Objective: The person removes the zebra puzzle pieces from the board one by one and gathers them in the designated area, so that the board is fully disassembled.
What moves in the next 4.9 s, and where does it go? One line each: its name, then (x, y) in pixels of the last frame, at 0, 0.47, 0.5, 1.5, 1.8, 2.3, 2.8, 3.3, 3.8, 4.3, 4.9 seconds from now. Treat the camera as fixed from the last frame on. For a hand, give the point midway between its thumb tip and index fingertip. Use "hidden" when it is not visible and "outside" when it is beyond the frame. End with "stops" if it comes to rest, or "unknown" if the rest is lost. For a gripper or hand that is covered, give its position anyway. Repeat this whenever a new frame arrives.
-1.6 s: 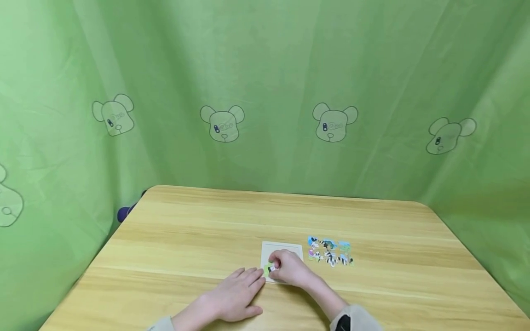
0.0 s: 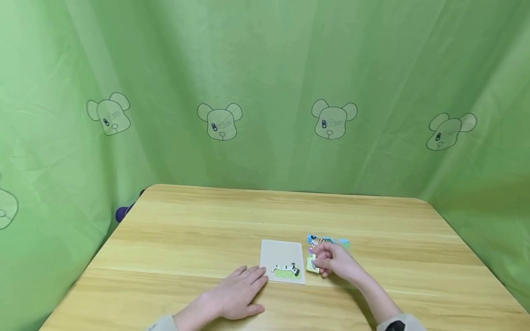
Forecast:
green and white edge puzzle piece: (282, 271) (282, 271) (282, 271) (282, 271) (282, 271) (282, 272) (282, 270) (298, 264) (326, 264) (336, 271) (332, 269)
right hand: (324, 257) (327, 263) (327, 264) (306, 258) (298, 265) (298, 271) (299, 266) (315, 259) (342, 262) (352, 269) (350, 266)

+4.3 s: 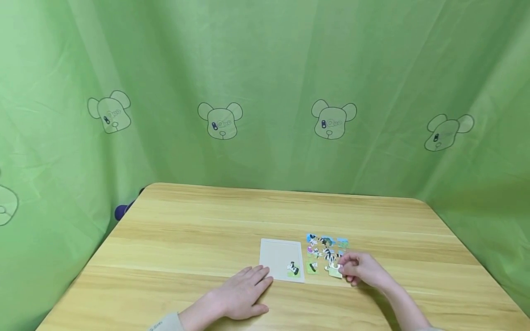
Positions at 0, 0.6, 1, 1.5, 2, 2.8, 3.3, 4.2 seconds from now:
corner puzzle piece with striped zebra leg: (293, 268) (293, 268) (293, 268) (293, 268) (293, 269) (294, 270) (296, 269) (350, 267)
right hand: (350, 268) (348, 264) (338, 256) (309, 260) (304, 264) (305, 269) (310, 260) (360, 261)

